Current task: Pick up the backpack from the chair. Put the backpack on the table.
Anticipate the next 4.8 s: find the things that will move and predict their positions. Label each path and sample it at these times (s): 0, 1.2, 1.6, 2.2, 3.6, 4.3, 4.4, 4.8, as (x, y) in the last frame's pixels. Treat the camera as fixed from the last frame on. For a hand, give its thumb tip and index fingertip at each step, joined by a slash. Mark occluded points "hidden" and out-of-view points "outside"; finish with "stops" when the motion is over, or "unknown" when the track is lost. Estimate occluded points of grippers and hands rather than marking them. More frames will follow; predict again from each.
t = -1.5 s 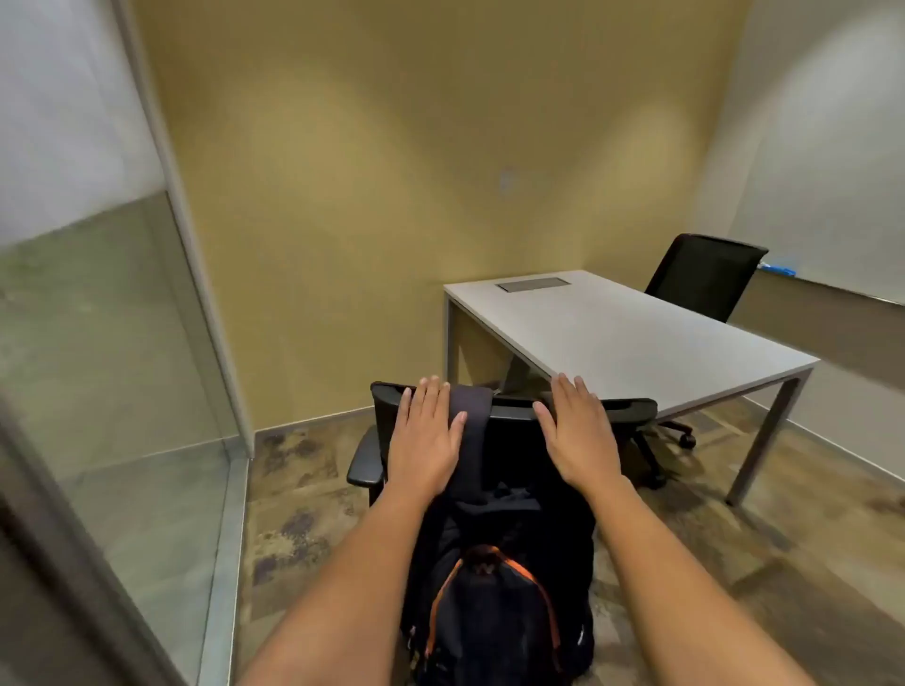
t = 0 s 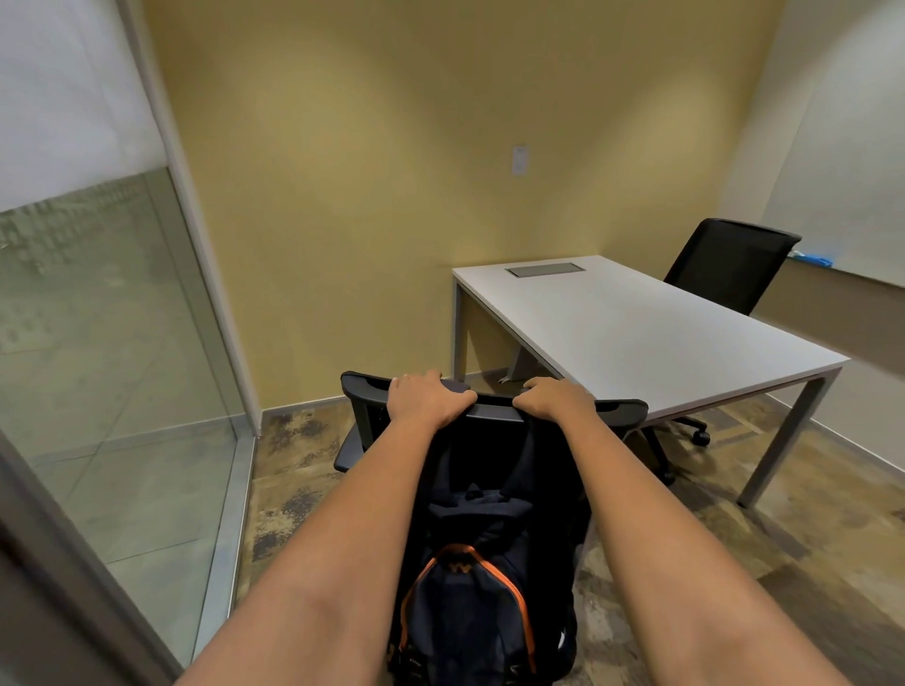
black backpack with orange trim: (474, 601) (496, 602) (448, 603) (366, 589) (202, 457) (241, 359) (245, 344) (246, 305)
left hand: (470, 387)/(437, 379) (436, 386)/(363, 368) (415, 376)/(347, 366) (341, 367)/(331, 382) (190, 266)/(204, 283) (239, 272)/(234, 295) (245, 260)/(233, 278) (232, 231)/(238, 248)
right hand: (517, 402)/(528, 389) (665, 427)/(648, 408) (628, 448)/(632, 443) (549, 445)/(569, 451) (212, 311)/(218, 322) (257, 227)/(260, 233) (264, 218)/(267, 221) (282, 210)/(293, 214)

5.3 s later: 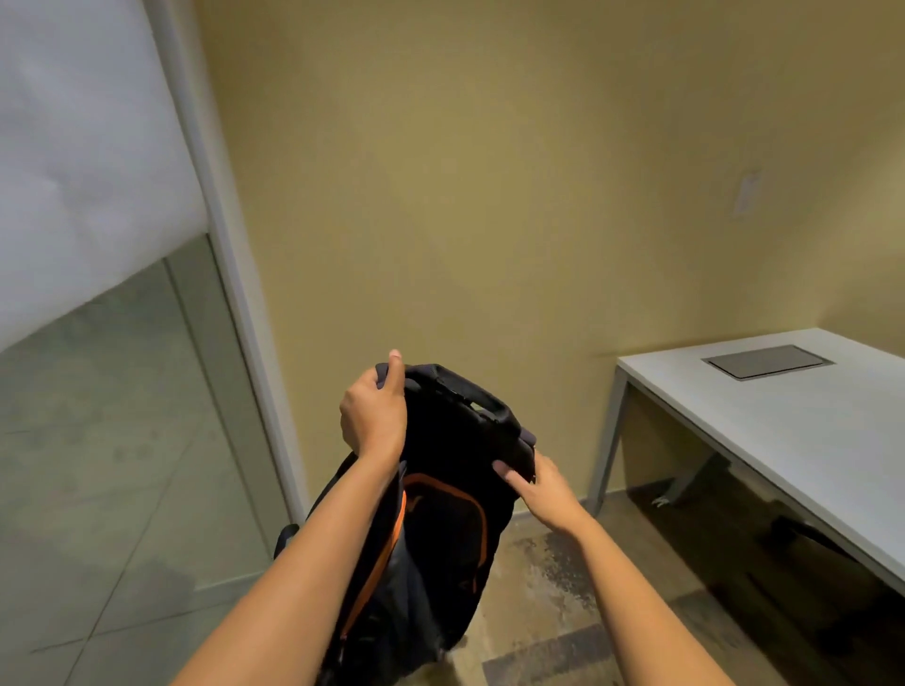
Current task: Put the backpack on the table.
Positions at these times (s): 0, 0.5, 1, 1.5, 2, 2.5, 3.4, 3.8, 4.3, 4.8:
black backpack with orange trim: (424, 545) (495, 430) (577, 355) (607, 318) (641, 287) (674, 276) (692, 282) (695, 277) (704, 284) (706, 281)
left hand: (389, 351)/(402, 390) (438, 273)/(431, 314) (533, 271)/(519, 288) (573, 235)/(575, 247) (630, 192)/(635, 204) (634, 188)/(636, 201) (671, 234)/(646, 237) (663, 233)/(654, 241) (674, 239)/(655, 239) (677, 252)/(669, 231)
right hand: (496, 463)/(504, 452) (558, 326)/(550, 327) (637, 267)/(627, 274) (680, 239)/(671, 248) (694, 255)/(692, 256) (725, 221)/(720, 221) (734, 241)/(742, 245) (741, 238)/(742, 242) (752, 246)/(759, 250) (740, 263)/(757, 258)

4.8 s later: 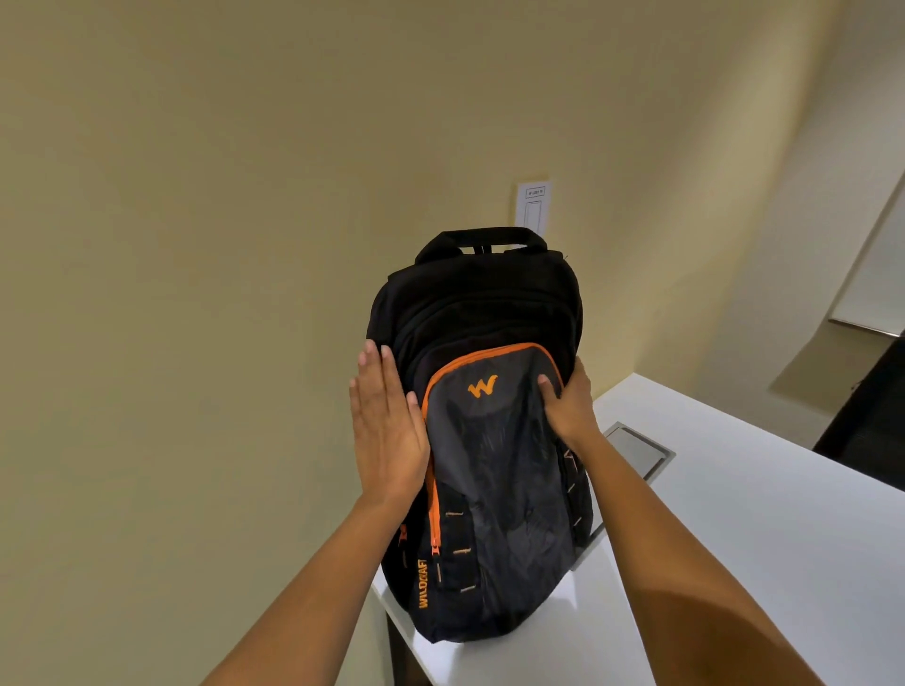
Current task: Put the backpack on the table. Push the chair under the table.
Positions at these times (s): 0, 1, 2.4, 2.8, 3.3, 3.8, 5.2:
left hand: (408, 391)/(374, 347) (451, 549)/(434, 493) outside unknown
right hand: (539, 373)/(566, 353) (527, 524)/(558, 479) outside unknown

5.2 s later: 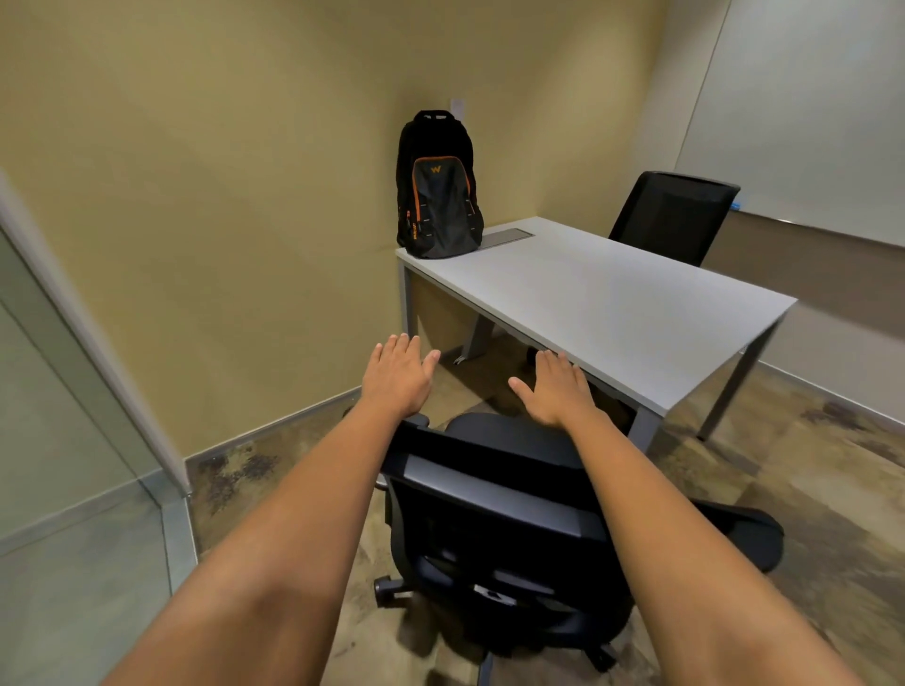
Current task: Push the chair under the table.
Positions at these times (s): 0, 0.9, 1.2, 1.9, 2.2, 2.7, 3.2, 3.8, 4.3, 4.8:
black wheeled office chair: (502, 552) (610, 611) (650, 633) (628, 597) (604, 538) (549, 473) (499, 460) (483, 414) (465, 371) (412, 336)
left hand: (432, 350)/(413, 334) (522, 450)/(502, 470) (576, 469)/(575, 508) (564, 438)/(558, 474) (543, 405)/(538, 437) (499, 358)/(495, 388) (460, 341)/(457, 370) (447, 312)/(444, 337) (436, 281)/(434, 304) (401, 256)/(400, 275)
right hand: (515, 376)/(543, 349) (669, 452)/(665, 465) (745, 457)/(734, 497) (712, 426)/(698, 462) (676, 394)/(663, 425) (622, 356)/(615, 389) (588, 355)/(586, 391) (555, 322)/(557, 352) (534, 294)/(535, 320) (484, 276)/(478, 296)

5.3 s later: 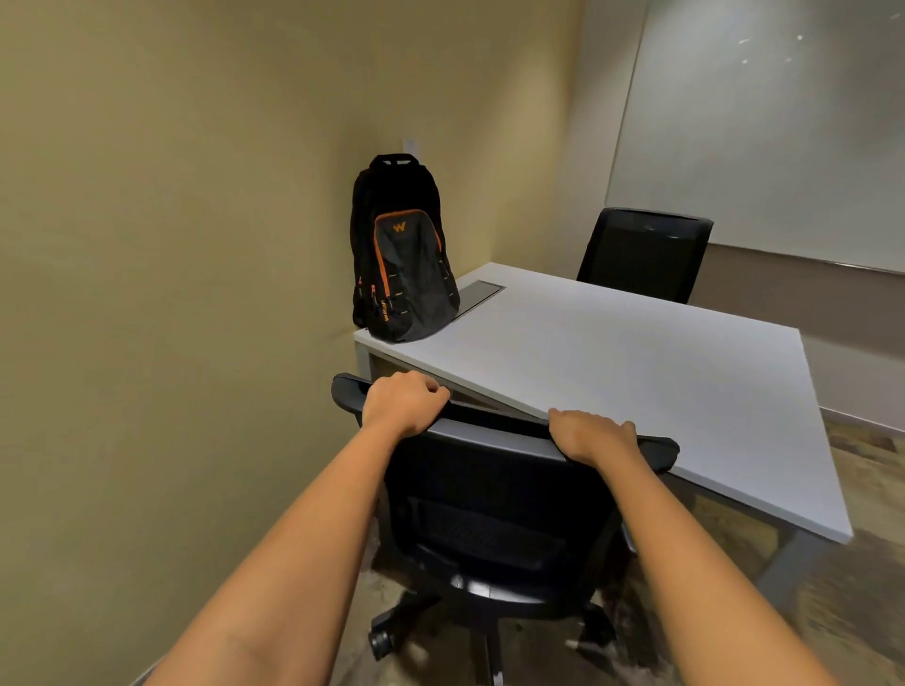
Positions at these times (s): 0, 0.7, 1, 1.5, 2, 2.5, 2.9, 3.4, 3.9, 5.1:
black wheeled office chair: (495, 526) (398, 477) (362, 459) (373, 447) (390, 428) (403, 399) (410, 374) (421, 355) (424, 351) (404, 353)
left hand: (443, 384)/(439, 401) (380, 354)/(375, 375) (363, 344)/(349, 368) (377, 339)/(369, 362) (389, 328)/(379, 349) (396, 306)/(393, 326) (405, 291)/(402, 310) (415, 279)/(411, 298) (417, 277)/(414, 294) (393, 286)/(404, 282)
right hand: (564, 415)/(564, 426) (474, 385)/(493, 406) (471, 380)/(474, 416) (477, 362)/(476, 398) (485, 347)/(486, 381) (489, 323)/(487, 357) (491, 305)/(487, 336) (496, 294)/(494, 320) (495, 293)/(492, 314) (468, 308)/(482, 303)

